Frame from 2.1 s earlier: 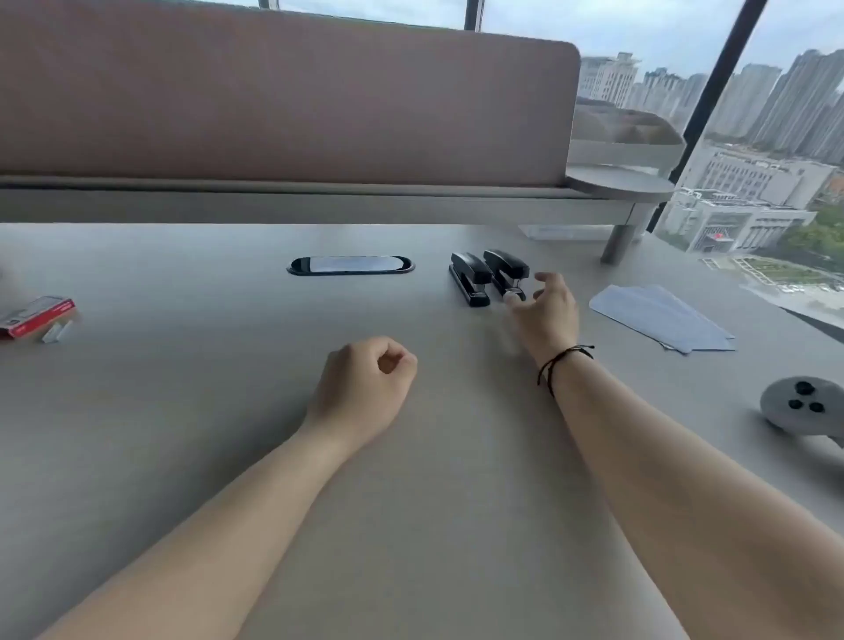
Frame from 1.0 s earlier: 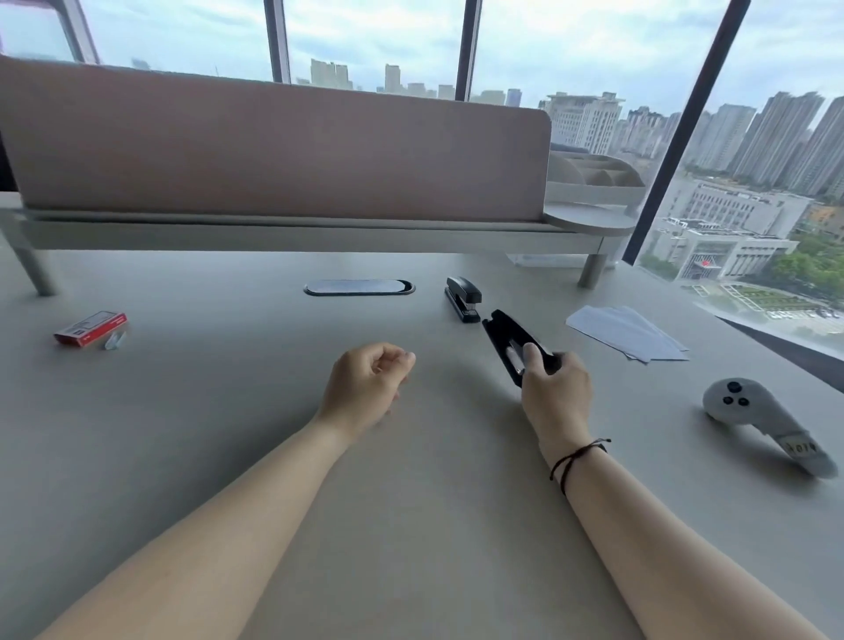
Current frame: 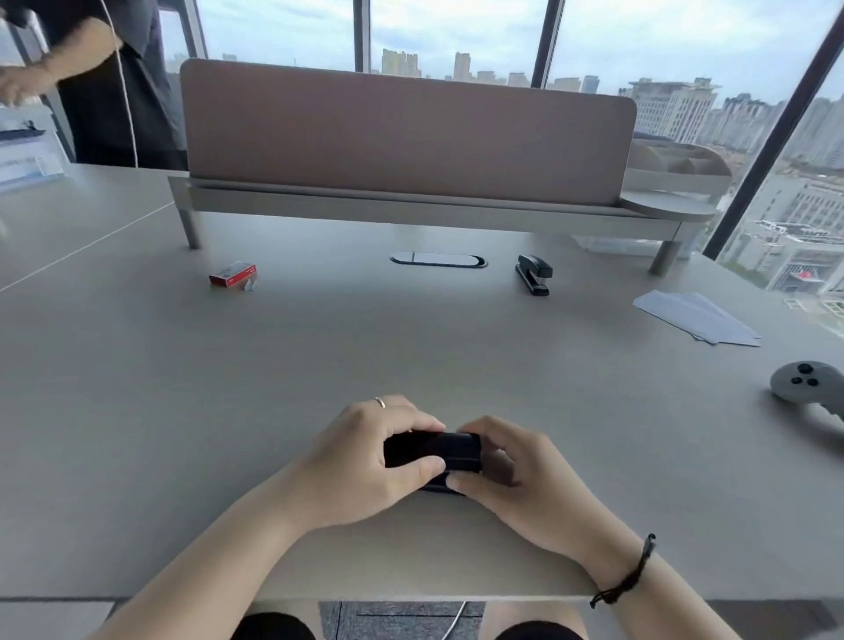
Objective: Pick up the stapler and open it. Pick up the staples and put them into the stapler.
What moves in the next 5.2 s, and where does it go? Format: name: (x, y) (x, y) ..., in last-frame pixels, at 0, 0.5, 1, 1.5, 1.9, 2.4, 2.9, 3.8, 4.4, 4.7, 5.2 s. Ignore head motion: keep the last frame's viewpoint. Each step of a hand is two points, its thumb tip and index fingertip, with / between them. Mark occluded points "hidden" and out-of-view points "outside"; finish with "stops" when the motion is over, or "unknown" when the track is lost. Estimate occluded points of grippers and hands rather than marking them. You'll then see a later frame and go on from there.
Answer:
black stapler: (433, 455) (440, 459) (408, 468) (385, 470) (374, 469) (377, 472) (397, 495) stops
silver strip of staples: (249, 282) (249, 282) (249, 282) (249, 282) (249, 282) (249, 282) (249, 282) (280, 302) (307, 320) (369, 322) (433, 355)
left hand: (441, 459)/(450, 432) (466, 466)/(469, 440) (400, 420)/(408, 393) (319, 430)/(322, 398) (280, 474)/(282, 444) (278, 487)/(287, 451) (261, 315)/(266, 322) (228, 294)/(234, 293) (254, 305)/(253, 299) (361, 337)/(350, 310) (427, 367)/(425, 356)
right hand: (451, 476)/(452, 451) (451, 491)/(465, 447) (452, 492)/(465, 443) (450, 493)/(463, 446) (450, 493)/(463, 455) (450, 504)/(453, 443) (312, 339)/(325, 325) (243, 288)/(252, 282) (302, 321)/(309, 326) (369, 313)/(355, 333) (443, 344)/(407, 363)

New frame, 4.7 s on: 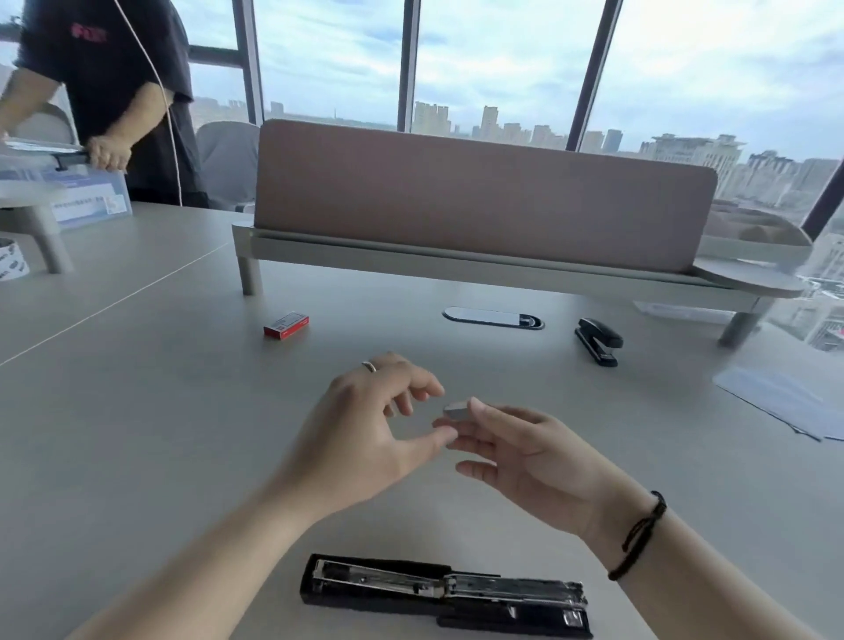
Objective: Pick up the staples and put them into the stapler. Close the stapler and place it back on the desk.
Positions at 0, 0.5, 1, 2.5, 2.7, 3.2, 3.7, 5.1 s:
black stapler: (446, 594) (446, 594) (446, 594) (469, 589) (469, 585) (468, 587) (442, 573) (474, 553)
silver strip of staples: (456, 410) (547, 468) (543, 565) (537, 591) (556, 594) (561, 594) (562, 592) hidden
left hand: (455, 434)/(442, 400) (543, 486)/(540, 471) (538, 580)/(536, 574) (534, 621)/(528, 600) (548, 624)/(544, 601) (548, 618)/(547, 601) (464, 633)/(460, 562) (550, 623)/(551, 569)
right hand: (466, 408)/(437, 420) (566, 461)/(514, 476) (561, 590)/(555, 565) (551, 616)/(546, 587) (551, 617)/(546, 591) (551, 616)/(547, 594) (548, 616)/(548, 599) (550, 626)/(555, 612)

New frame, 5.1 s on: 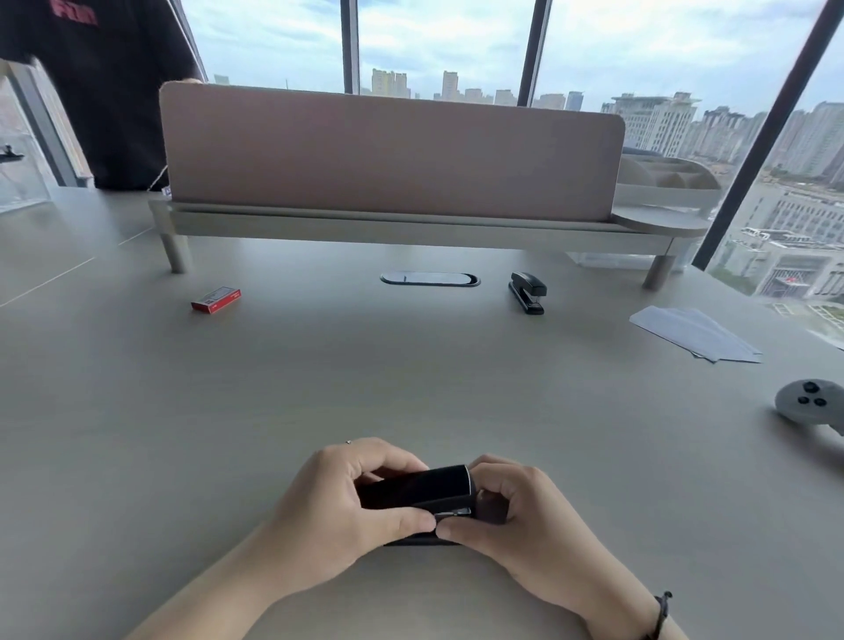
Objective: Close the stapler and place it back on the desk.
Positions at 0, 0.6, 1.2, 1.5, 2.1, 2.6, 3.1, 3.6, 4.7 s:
black stapler: (417, 496) (418, 502) (418, 505) (417, 505) (417, 508) (429, 487) (446, 454) (487, 375) (515, 293)
left hand: (432, 526)/(433, 481) (422, 528)/(426, 493) (424, 529)/(427, 500) (423, 531)/(426, 492) (422, 526)/(429, 493) (417, 499)/(407, 445) (452, 510)/(444, 405) (495, 411)/(479, 343) (512, 310)/(504, 284)
right hand: (438, 530)/(443, 519) (451, 532)/(453, 515) (446, 528)/(458, 518) (453, 535)/(451, 477) (469, 506)/(458, 484) (472, 540)/(463, 504) (474, 503)/(453, 435) (505, 413)/(493, 369) (531, 312)/(530, 302)

